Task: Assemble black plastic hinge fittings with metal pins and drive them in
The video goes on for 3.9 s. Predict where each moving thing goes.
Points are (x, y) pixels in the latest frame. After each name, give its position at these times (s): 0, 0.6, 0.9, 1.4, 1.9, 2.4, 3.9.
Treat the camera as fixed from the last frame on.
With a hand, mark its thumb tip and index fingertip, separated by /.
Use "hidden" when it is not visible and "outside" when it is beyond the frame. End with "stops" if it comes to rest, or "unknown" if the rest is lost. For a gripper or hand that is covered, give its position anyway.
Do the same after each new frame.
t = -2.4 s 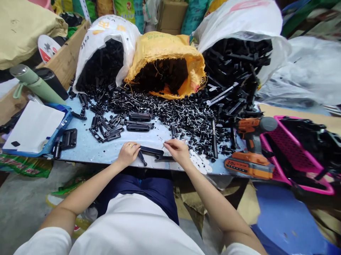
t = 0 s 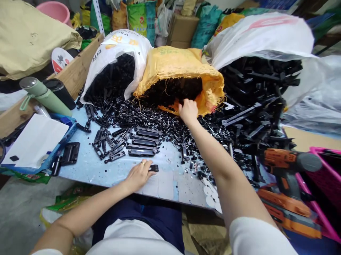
black plastic hinge channel: hidden hidden (184, 108) (167, 183) (166, 183) (159, 183) (155, 177)
short black hinge link: (152, 168) (145, 169) (142, 167) (136, 165) (130, 164) (149, 172) hidden
left hand: (153, 169)/(153, 163) (145, 173)/(146, 169) (142, 171)/(142, 167) (146, 161)/(145, 159) (131, 166)/(134, 158) (148, 178)/(151, 167) (149, 176)/(155, 171)
right hand: (177, 108)/(182, 105) (183, 113)/(189, 111) (186, 116)/(189, 108) (178, 196)/(169, 184) (169, 188)/(169, 171) (157, 173)/(152, 161) (237, 131)/(241, 129)

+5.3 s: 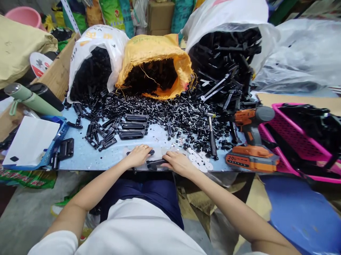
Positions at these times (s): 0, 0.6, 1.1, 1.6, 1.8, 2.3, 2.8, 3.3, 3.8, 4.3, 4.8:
black plastic hinge channel: (142, 152) (141, 154) (140, 154) (139, 154) (139, 153) (140, 153) (152, 151) (153, 151) (153, 151) (156, 152) (155, 154)
long black forked hinge arm: (159, 164) (161, 160) (161, 160) (160, 157) (160, 155) (162, 157) (168, 160) stops
left hand: (150, 154)/(153, 150) (157, 171)/(154, 152) (156, 169)/(153, 151) (154, 163)/(151, 151) (154, 161)/(151, 151) (157, 164)/(155, 152) (159, 123)/(162, 123) (140, 144)/(138, 142) (142, 145)/(141, 140) (153, 156)/(153, 147) (162, 163)/(161, 154)
right hand: (163, 164)/(166, 160) (160, 163)/(164, 160) (160, 163)/(165, 162) (160, 159)/(163, 160) (159, 156)/(162, 156) (162, 159)/(164, 156) (180, 141)/(178, 137) (179, 132)/(178, 130) (166, 152)/(166, 154) (164, 155)/(163, 154) (168, 163)/(164, 153)

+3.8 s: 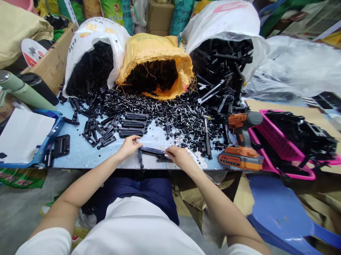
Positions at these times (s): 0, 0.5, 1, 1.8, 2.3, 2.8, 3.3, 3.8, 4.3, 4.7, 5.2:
black plastic hinge channel: (152, 150) (156, 151) (154, 153) (153, 154) (151, 152) (150, 165) (160, 195) (135, 139) (135, 142) stops
black plastic hinge channel: hidden hidden hidden hidden hidden hidden hidden hidden hidden (152, 127) (147, 152)
long black forked hinge arm: (166, 160) (166, 160) (169, 157) (174, 159) (171, 160) (165, 168) hidden hidden hidden hidden hidden
left hand: (143, 144)/(142, 139) (154, 154)/(154, 146) (162, 162)/(161, 152) (145, 163)/(141, 165) (148, 158)/(146, 159) (153, 159)/(145, 160) (146, 201)/(155, 178) (139, 143)/(138, 133) (96, 100)/(92, 100) (122, 143)/(121, 142) (138, 165)/(137, 150)
right hand: (166, 151)/(166, 153) (164, 154)/(163, 153) (167, 161)/(163, 151) (143, 160)/(138, 151) (147, 158)/(142, 150) (169, 169)/(175, 167) (156, 164)/(142, 155) (133, 92)/(133, 90) (126, 92)/(133, 95) (151, 131)/(151, 122) (149, 158)/(147, 149)

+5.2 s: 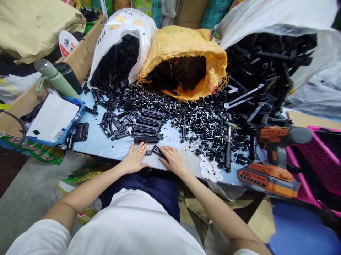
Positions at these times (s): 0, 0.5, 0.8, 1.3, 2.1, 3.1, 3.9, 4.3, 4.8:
black plastic hinge channel: (160, 152) (165, 154) (167, 156) (165, 156) (157, 155) (149, 151) (150, 154) (164, 156) (164, 156)
long black forked hinge arm: hidden hidden hidden hidden hidden (179, 163) (179, 163) (187, 171) (187, 171)
short black hinge link: (148, 152) (154, 147) (156, 149) hidden hidden hidden hidden (154, 163) (154, 163)
left hand: (148, 163)/(149, 148) (154, 151)/(157, 142) (157, 153)/(161, 144) (158, 152)/(162, 141) (157, 157)/(165, 155) (160, 157)/(161, 148) (167, 164)/(167, 153) (184, 131)/(185, 132) (166, 135)/(170, 129)
right hand: (161, 158)/(159, 149) (163, 151)/(160, 140) (167, 149)/(162, 139) (163, 156)/(164, 141) (228, 111)/(229, 107) (171, 166)/(172, 162) (171, 163)/(173, 159) (192, 150)/(190, 146) (188, 150)/(186, 148)

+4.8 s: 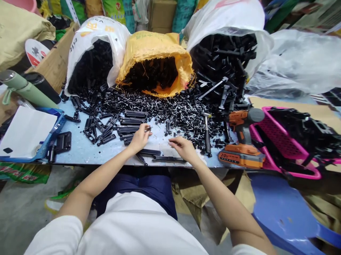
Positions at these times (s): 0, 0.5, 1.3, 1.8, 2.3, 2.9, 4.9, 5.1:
black plastic hinge channel: (150, 152) (147, 151) (148, 152) (152, 154) (149, 154) (147, 196) (126, 150) (126, 150)
long black forked hinge arm: (169, 159) (169, 159) (169, 159) (159, 158) (163, 157) (150, 216) hidden hidden
orange and grey cordless driver: (244, 130) (244, 130) (244, 130) (244, 130) (244, 130) (244, 130) (140, 94) (133, 93)
left hand: (149, 132)/(152, 126) (133, 148)/(134, 143) (137, 151)/(138, 148) (152, 162)/(151, 150) (158, 162)/(154, 152) (139, 186)/(146, 190) (147, 127)/(141, 116) (148, 127)/(141, 117)
right hand: (170, 142)/(169, 141) (159, 151)/(159, 151) (160, 153)/(159, 152) (160, 161)/(159, 150) (164, 160)/(158, 152) (168, 198)/(161, 195) (135, 101)/(138, 100) (130, 101)/(132, 99)

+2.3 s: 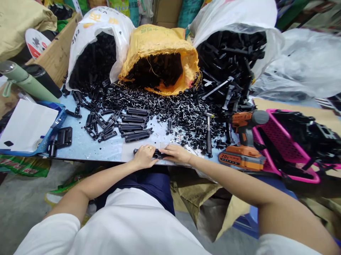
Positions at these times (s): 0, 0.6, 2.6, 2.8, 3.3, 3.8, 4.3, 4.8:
black plastic hinge channel: (150, 152) (148, 195) (125, 148) stops
long black forked hinge arm: (165, 156) (155, 218) hidden hidden hidden hidden hidden hidden
orange and grey cordless driver: (246, 132) (246, 132) (140, 90) (132, 89) (125, 97) (117, 105) (114, 117) (106, 128)
left hand: (159, 160)/(155, 151) (141, 185)/(148, 188) (149, 125)/(143, 114) (149, 125)/(143, 115) (149, 125)/(142, 114) (145, 141)/(136, 128) (144, 142)/(135, 127) (143, 142)/(137, 130)
right hand: (165, 159)/(159, 151) (170, 197)/(163, 194) (138, 99)/(140, 97) (132, 98)/(134, 97) (128, 106)/(130, 105) (121, 115)/(123, 115) (119, 127)/(120, 124) (112, 136)/(116, 132)

